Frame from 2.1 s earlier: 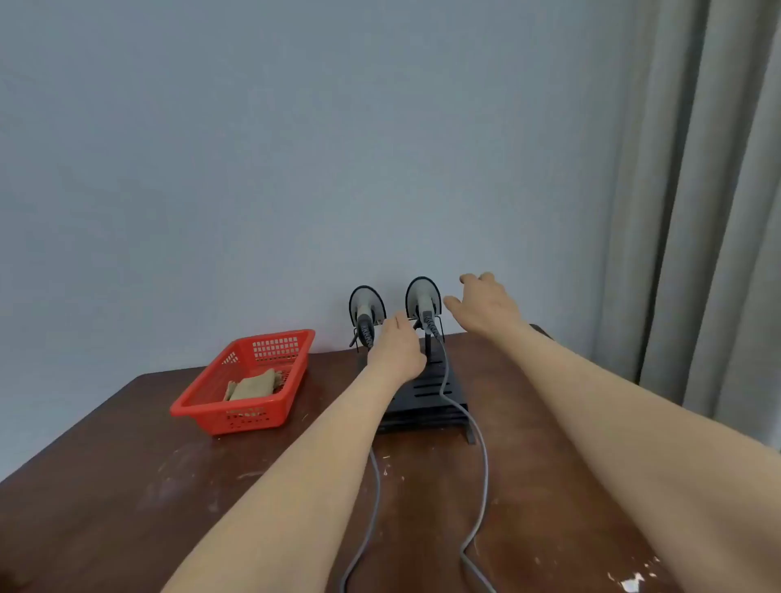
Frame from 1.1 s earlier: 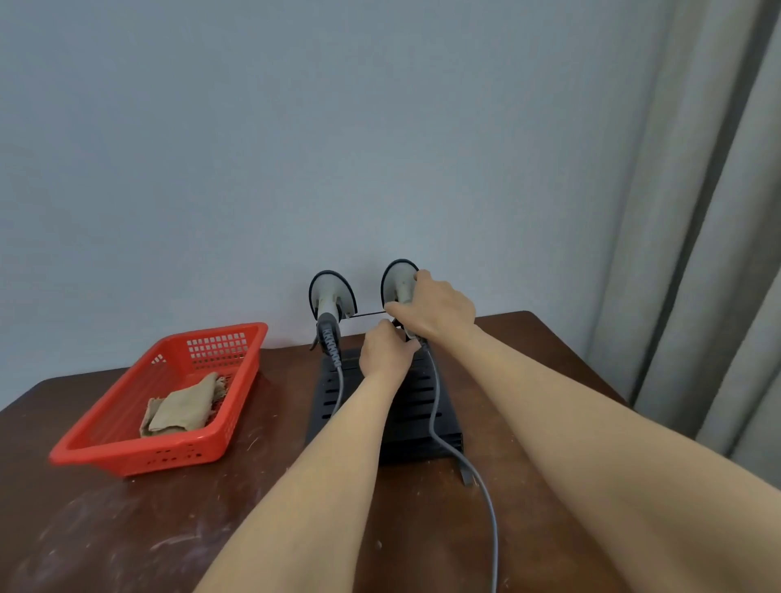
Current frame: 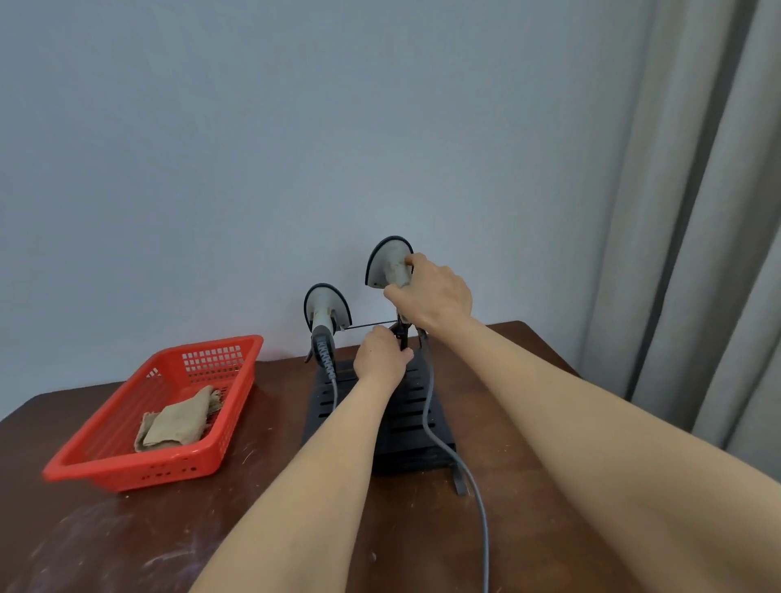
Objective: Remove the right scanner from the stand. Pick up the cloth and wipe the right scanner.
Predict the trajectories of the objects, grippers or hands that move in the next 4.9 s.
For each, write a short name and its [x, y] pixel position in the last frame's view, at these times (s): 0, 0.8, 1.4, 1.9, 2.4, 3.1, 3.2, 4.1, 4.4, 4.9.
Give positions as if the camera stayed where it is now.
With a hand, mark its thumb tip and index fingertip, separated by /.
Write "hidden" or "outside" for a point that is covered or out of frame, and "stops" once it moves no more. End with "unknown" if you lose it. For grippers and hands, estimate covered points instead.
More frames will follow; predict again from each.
gray corded barcode scanner: [398, 273] [374, 296] [358, 324] [384, 331] [395, 327] [383, 349] [383, 350] [362, 358] stops
left hand: [408, 348]/[390, 347] [353, 307]/[369, 320] [346, 335]/[360, 339] [376, 334]/[381, 340] [291, 319]/[309, 347] [244, 337]/[275, 348] [236, 337]/[272, 350] [198, 338]/[277, 354] [195, 344]/[275, 360] [200, 343]/[278, 361]
right hand: [397, 286]/[408, 263] [375, 315]/[384, 287] [372, 347]/[375, 306] [357, 315]/[360, 362] [375, 307]/[371, 353] [353, 336]/[363, 380] [351, 340]/[362, 382] [322, 357]/[336, 389] [320, 359]/[334, 392] [319, 365]/[338, 396]

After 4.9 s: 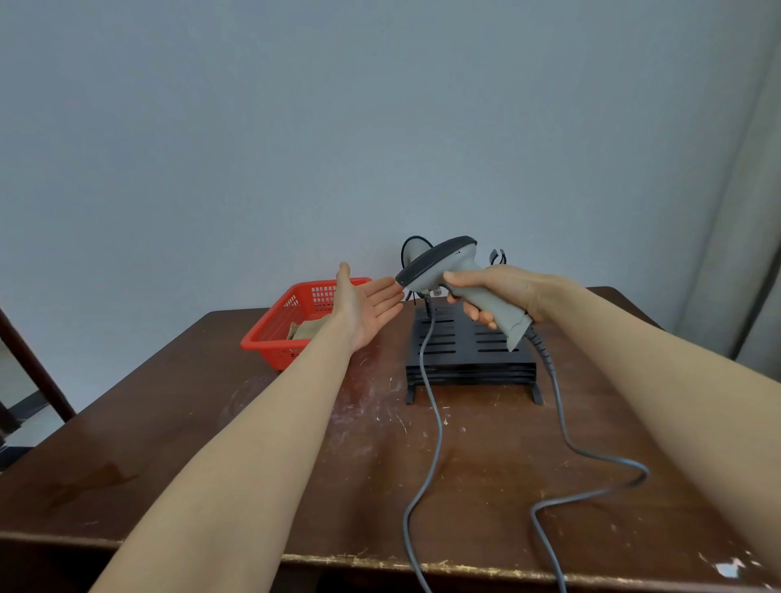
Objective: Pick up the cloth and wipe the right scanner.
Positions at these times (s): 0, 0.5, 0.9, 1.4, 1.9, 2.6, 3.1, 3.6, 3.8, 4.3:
gray corded barcode scanner: [465, 285] [458, 285] [455, 283] [416, 268] [380, 282] [385, 271] [454, 257] [490, 257] [498, 273] [508, 263]
beige cloth: [309, 329] [309, 329] [309, 329] [309, 329] [316, 319] [315, 289] [347, 223] [519, 261] [528, 286] [540, 275]
left hand: [350, 262]/[397, 285] [351, 260]/[395, 283] [349, 257]/[394, 279] [330, 275]/[344, 289] [322, 319]/[309, 323] [326, 296]/[314, 292] [349, 235]/[353, 214] [507, 282]/[507, 254] [510, 300]/[517, 277] [509, 290]/[519, 270]
right hand: [439, 275]/[448, 304] [433, 271]/[439, 302] [429, 271]/[440, 300] [390, 248]/[401, 275] [354, 265]/[368, 290] [363, 253]/[375, 277] [451, 211]/[432, 259] [523, 229]/[484, 259] [527, 235]/[485, 271] [541, 223]/[519, 266]

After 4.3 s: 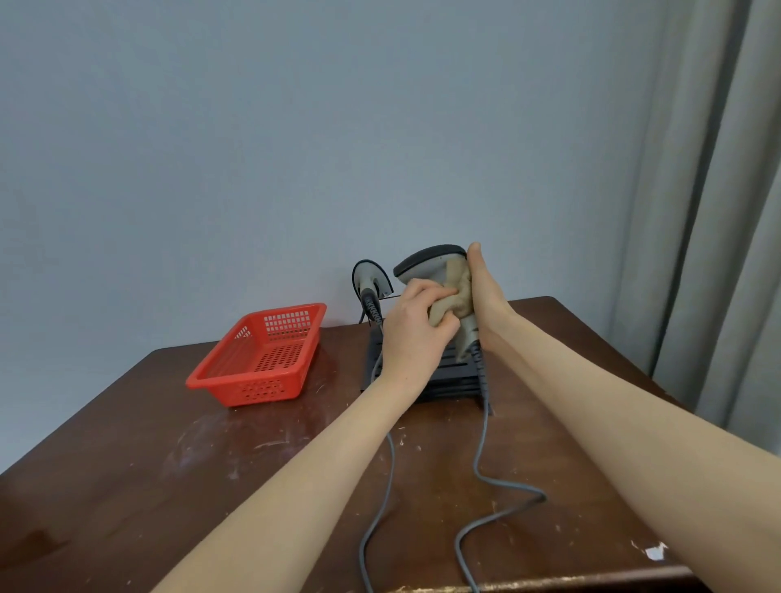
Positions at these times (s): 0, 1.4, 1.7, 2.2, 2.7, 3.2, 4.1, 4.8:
gray corded barcode scanner: [445, 284] [454, 283] [454, 285] [454, 288] [456, 285] [470, 279] [456, 281] [431, 288]
beige cloth: [454, 300] [463, 293] [467, 314] [467, 323] [465, 316] [429, 334] [455, 346] [477, 324]
left hand: [447, 309]/[454, 290] [443, 292]/[458, 266] [457, 318]/[472, 304] [454, 324]/[471, 309] [444, 309]/[467, 290] [417, 307]/[425, 295] [467, 298]/[467, 307] [432, 304]/[434, 307]
right hand: [472, 245]/[455, 286] [477, 243]/[443, 277] [480, 241]/[445, 282] [480, 247]/[446, 288] [479, 243]/[447, 287] [479, 239]/[461, 281] [468, 241]/[445, 280] [467, 296]/[472, 296]

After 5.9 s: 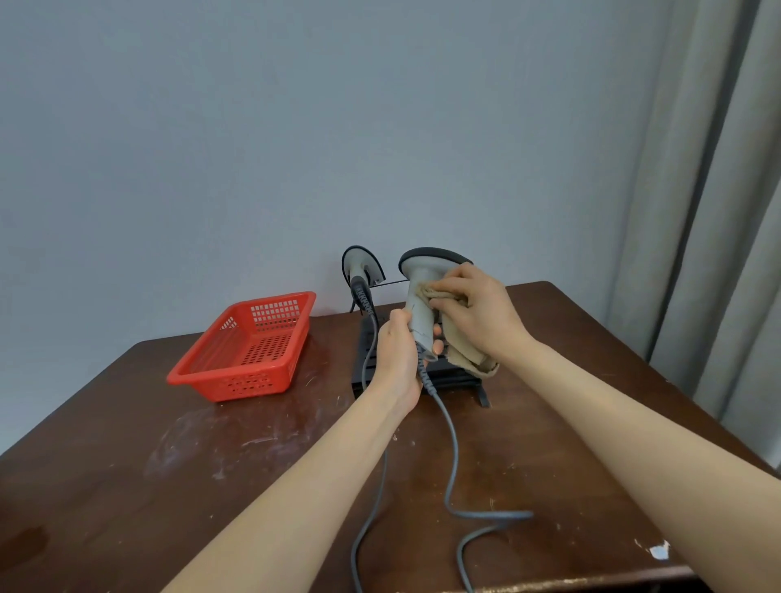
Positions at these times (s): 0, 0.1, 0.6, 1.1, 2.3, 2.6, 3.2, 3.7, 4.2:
beige cloth: [463, 335] [464, 338] [459, 338] [461, 332] [467, 347] [468, 331] [467, 349] [510, 375] [506, 343]
left hand: [410, 315]/[431, 315] [411, 318]/[430, 319] [407, 314]/[429, 320] [431, 318]/[442, 308] [434, 328]/[437, 311] [439, 332]/[442, 317] [435, 334]/[445, 308] [430, 341]/[428, 318] [437, 343]/[434, 308]
right hand: [434, 297]/[426, 286] [431, 302]/[424, 293] [418, 299]/[406, 296] [416, 291]/[407, 289] [425, 310]/[421, 308] [431, 278]/[437, 279] [417, 306]/[432, 305] [496, 327]/[498, 316] [501, 328]/[508, 325]

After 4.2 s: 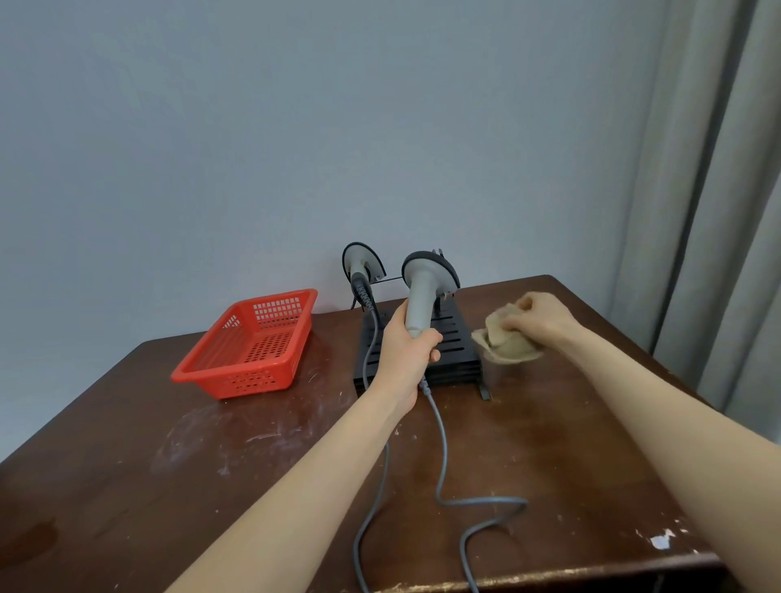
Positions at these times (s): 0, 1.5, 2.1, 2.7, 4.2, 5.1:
beige cloth: [506, 336] [453, 309] [444, 329] [450, 307] [443, 311] [461, 311]
left hand: [436, 337]/[433, 302] [410, 303]/[435, 313] [407, 308]/[435, 313] [411, 315]/[438, 322] [405, 310]/[438, 317] [400, 320]/[433, 334]
right hand: [501, 321]/[508, 319] [442, 292]/[424, 286] [423, 323]/[410, 322] [436, 295]/[423, 294] [416, 316]/[405, 314] [465, 275]/[457, 264]

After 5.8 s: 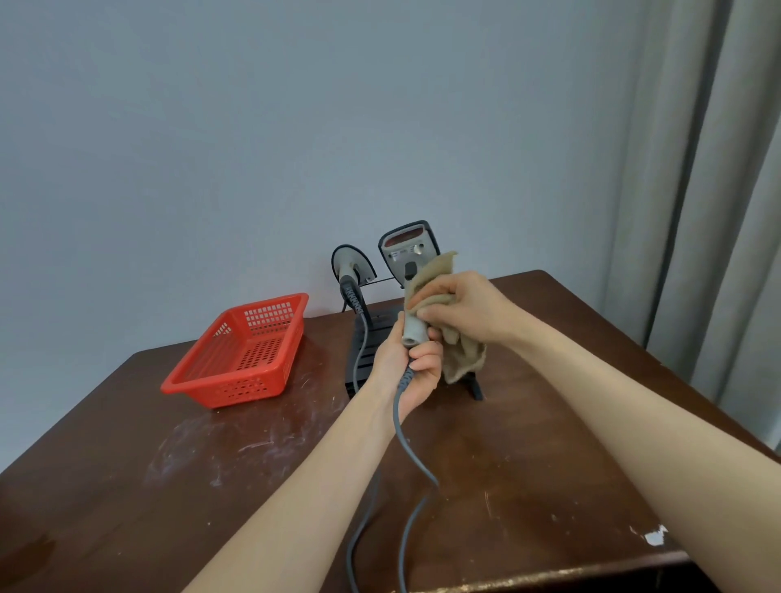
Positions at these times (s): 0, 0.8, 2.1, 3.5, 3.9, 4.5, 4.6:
gray corded barcode scanner: [414, 280] [416, 279] [414, 296] [394, 305] [375, 313] stops
beige cloth: [454, 325] [484, 328] [483, 341] [536, 380] stops
left hand: [408, 315]/[435, 328] [394, 304]/[441, 313] [398, 310]/[440, 316] [404, 333]/[418, 314] [392, 315]/[406, 317] [391, 330]/[408, 325] [389, 329]/[408, 327]
right hand: [418, 308]/[407, 309] [469, 286]/[465, 270] [454, 300]/[443, 295] [517, 356]/[519, 335] [517, 314]/[522, 325] [510, 343]/[517, 331] [497, 335]/[522, 336]

